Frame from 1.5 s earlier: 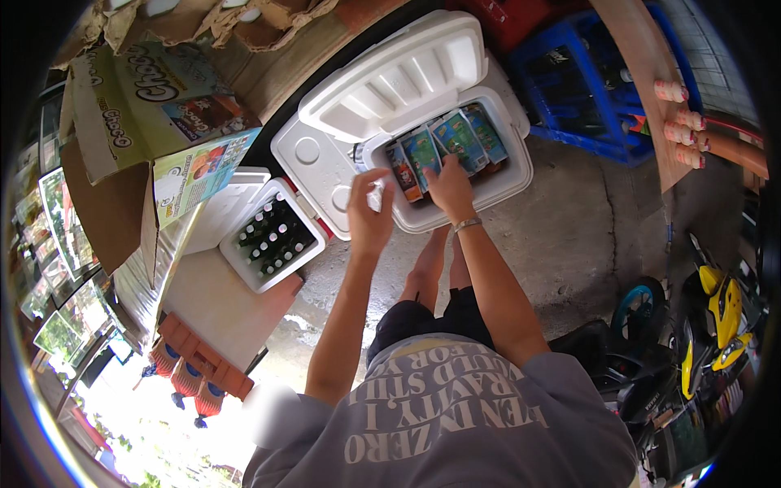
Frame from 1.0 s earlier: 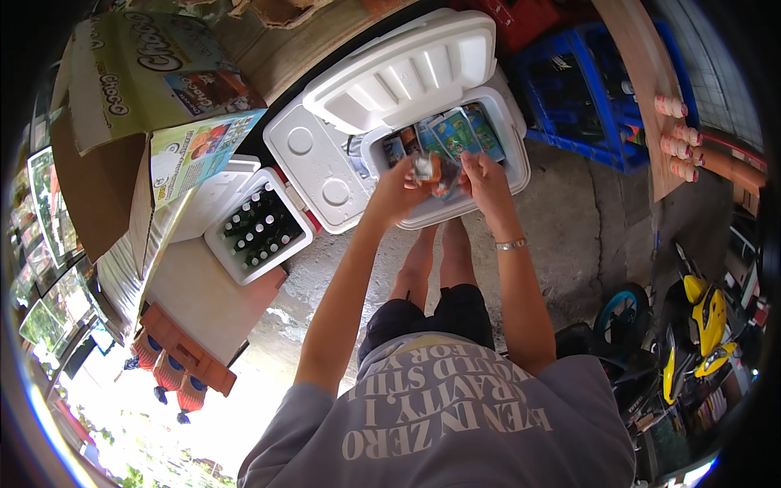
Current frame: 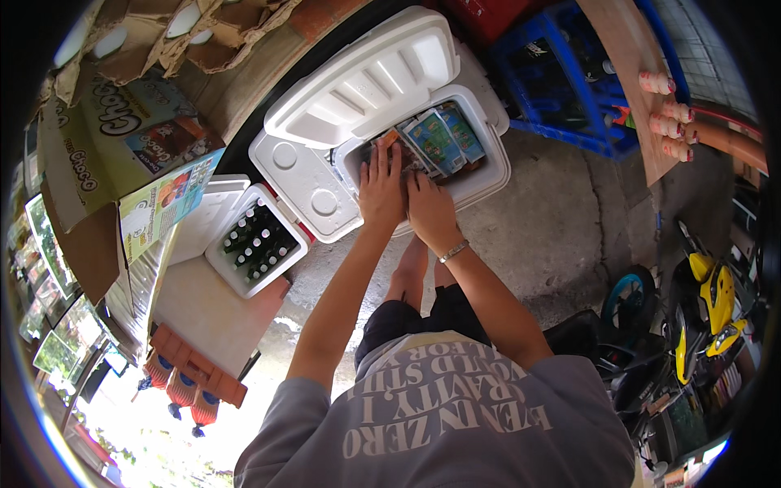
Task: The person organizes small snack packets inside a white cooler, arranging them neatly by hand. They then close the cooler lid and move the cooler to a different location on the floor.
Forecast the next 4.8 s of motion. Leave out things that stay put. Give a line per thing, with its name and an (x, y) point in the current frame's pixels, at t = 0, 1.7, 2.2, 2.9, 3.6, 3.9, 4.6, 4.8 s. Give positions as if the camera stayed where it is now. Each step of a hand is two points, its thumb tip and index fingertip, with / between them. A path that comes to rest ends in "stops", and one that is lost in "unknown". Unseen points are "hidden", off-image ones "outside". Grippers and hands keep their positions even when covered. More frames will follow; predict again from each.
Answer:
Choc-O drink pouch with green back: hidden (696, 435) outside outside outside outside outside outside
left hand: (402, 176)/(396, 145) (351, 225)/(354, 222) (346, 249)/(343, 241) (373, 235)/(373, 236) (353, 249)/(347, 246) (354, 246)/(349, 237) (352, 247)/(345, 245) (352, 244)/(344, 242)
right hand: (412, 197)/(413, 174) (648, 474)/(710, 423) unknown

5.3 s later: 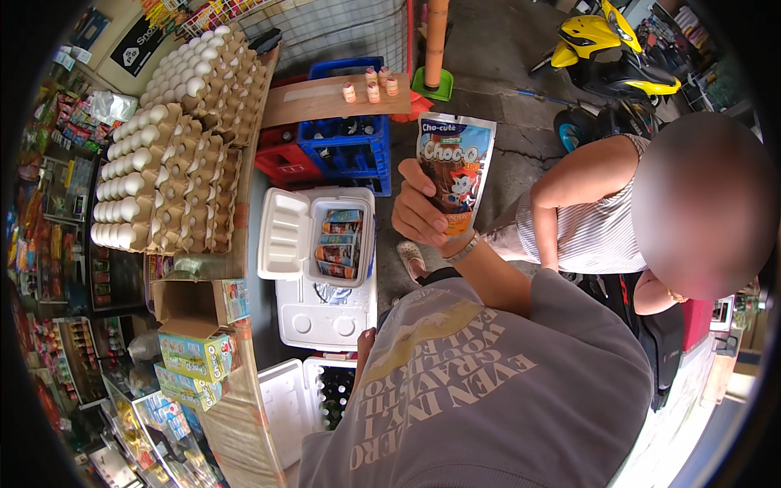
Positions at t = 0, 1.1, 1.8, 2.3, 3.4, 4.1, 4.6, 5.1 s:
Choc-O drink pouch with green back: (453, 174) (459, 181) (352, 259) (353, 269) (321, 237) hidden hidden hidden
left hand: (375, 327)/(376, 334) (372, 321)/(374, 329) (350, 293)/(360, 283) (355, 273)/(365, 277) (453, 327)/(459, 325) (425, 319)/(431, 318) (371, 265)/(356, 282) (383, 276)/(371, 291)
right hand: (456, 168)/(434, 191) (459, 175)/(443, 196) (351, 244)/(352, 250) (361, 266)/(359, 260) (293, 220)/(280, 212) (354, 225)/(337, 219) (371, 220)/(351, 212) (371, 218)/(349, 210)

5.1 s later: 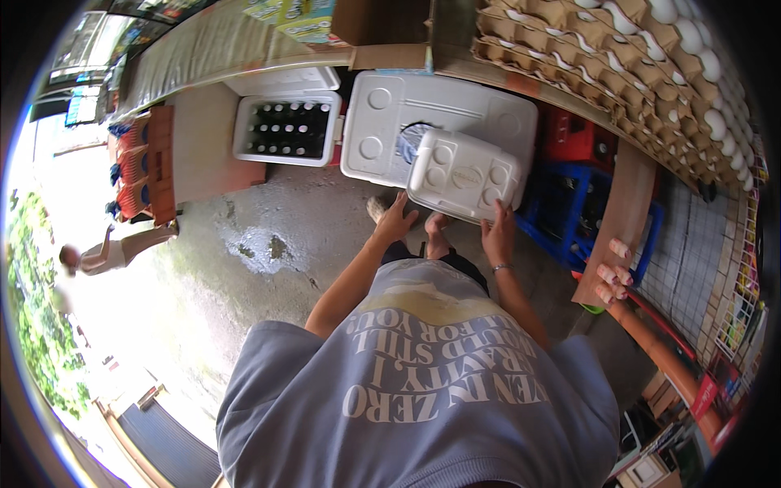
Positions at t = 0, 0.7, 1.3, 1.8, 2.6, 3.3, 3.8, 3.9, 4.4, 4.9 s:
left hand: (418, 216)/(405, 195) (350, 247)/(350, 248) (324, 262)/(327, 264) (338, 285)/(342, 286) (346, 236)/(348, 237) (416, 201)/(404, 183) (414, 202)/(413, 190) (411, 202)/(408, 187) (412, 206)/(412, 186) (413, 209)/(413, 191)
right hand: (484, 220)/(499, 200) (464, 232)/(488, 215) (441, 241)/(445, 243) (458, 195)/(459, 200) (468, 218)/(461, 219) (456, 196)/(449, 205) (456, 200)/(452, 205) (455, 200)/(451, 204) (454, 203)/(452, 204) (448, 218)/(460, 208)

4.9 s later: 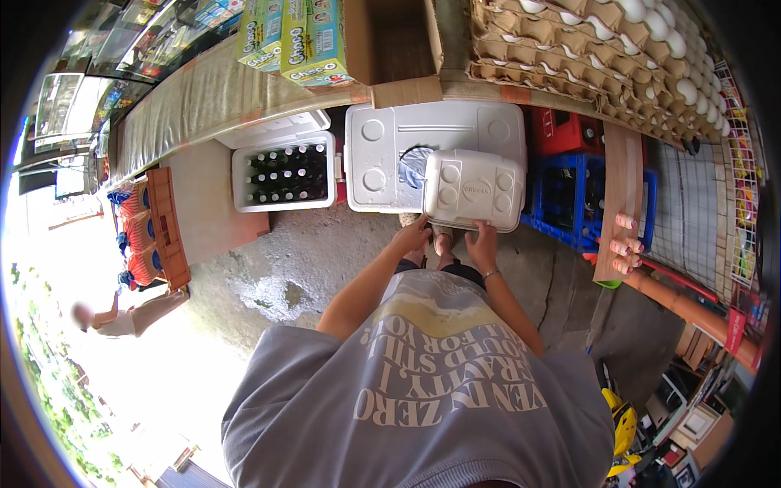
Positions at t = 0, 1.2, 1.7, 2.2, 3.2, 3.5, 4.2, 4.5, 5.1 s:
clear plastic pack of straws: hidden hidden hidden (401, 30) (423, 186) (415, 204) (396, 223) (380, 226) (376, 234)
left hand: (427, 231)/(423, 214) (375, 264)/(375, 266) (358, 282)/(363, 284) (353, 250)/(357, 251) (424, 185)/(440, 185) (410, 187)/(423, 183) (395, 216)/(405, 214) (371, 215)/(388, 219) (368, 223)/(388, 226)
right hand: (463, 232)/(471, 220) (391, 41)/(391, 39) (406, 28)/(408, 25) outside (462, 215)/(464, 218) (454, 217)/(460, 211) (445, 232)/(439, 230) (480, 216)/(477, 218) (482, 218)/(479, 218)

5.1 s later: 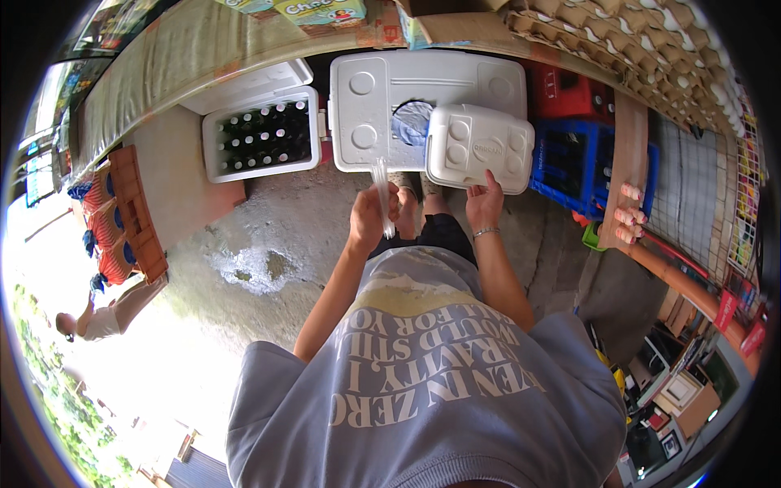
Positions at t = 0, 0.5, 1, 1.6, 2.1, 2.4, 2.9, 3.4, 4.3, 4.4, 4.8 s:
small white and blue cooler: (480, 149) (480, 149) (474, 149) (481, 146) (464, 144) (457, 139) (477, 135) (480, 136) (412, 225) (408, 226) (403, 216)
clear plastic pack of straws: (383, 198) hidden hidden hidden hidden hidden hidden (357, 286) (406, 333) (404, 334) (428, 334)
left hand: (374, 186)/(396, 189) (449, 176)/(428, 161) (442, 163)/(416, 162) (438, 90)/(427, 106) (425, 142)/(402, 125) (425, 149)/(404, 121) (388, 147)/(371, 134) (365, 285)/(374, 287) (411, 328)/(421, 329) (411, 331)/(421, 331) (432, 328)/(441, 330)
right hand: (490, 179)/(486, 179) (514, 170)/(524, 176) (512, 159)/(522, 173) (542, 119)/(544, 119) (491, 186)/(463, 177) (484, 179)/(456, 173) (482, 156)/(472, 154) (491, 120)/(489, 131) (413, 223)/(421, 228) (408, 230)/(416, 232) (400, 230)/(405, 220)

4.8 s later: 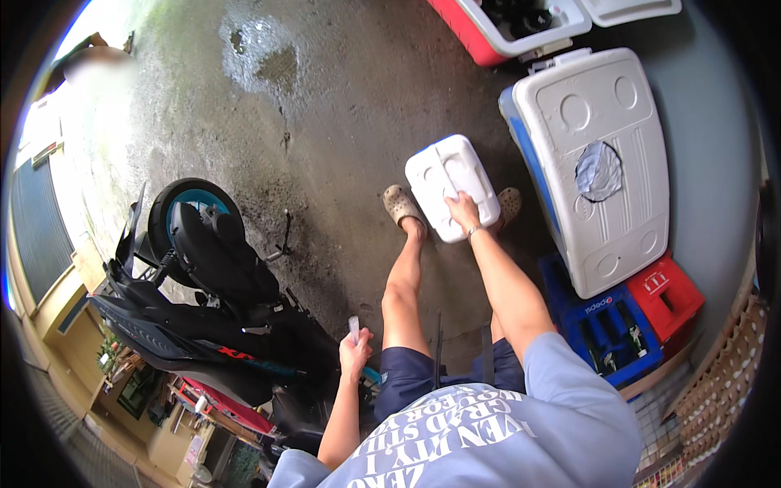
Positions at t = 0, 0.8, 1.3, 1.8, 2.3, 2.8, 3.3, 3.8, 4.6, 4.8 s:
clear plastic pack of straws: (354, 329) (422, 217) (433, 232) (433, 222) (433, 212) (392, 220) (417, 211) (344, 228) (243, 353) (255, 331)
round gray cloth: (598, 171) (598, 171) (598, 171) (598, 171) (598, 171) (598, 171) (563, 176) (381, 198) (263, 339) (279, 307)
large white cooler lid: (598, 168) (598, 168) (598, 168) (598, 168) (598, 168) (598, 168) (598, 168) (586, 165) (690, 214) (698, 204)
left hand: (366, 330)/(371, 339) (430, 220)/(424, 223) (450, 197)/(438, 201) (479, 191)/(473, 187) (446, 207)/(440, 207) (417, 219)/(393, 220) (443, 203)/(428, 202) (365, 213)/(357, 208) (256, 337)/(253, 343) (268, 317)/(262, 318)
right hand: (443, 199)/(453, 196) (475, 193)/(485, 179) (469, 187)/(482, 177) (487, 173)/(485, 177) (471, 186)/(484, 179) (502, 212)/(509, 204) (567, 179)/(571, 175) (576, 235)/(561, 221) (703, 296)/(689, 285) (713, 291)/(706, 279)

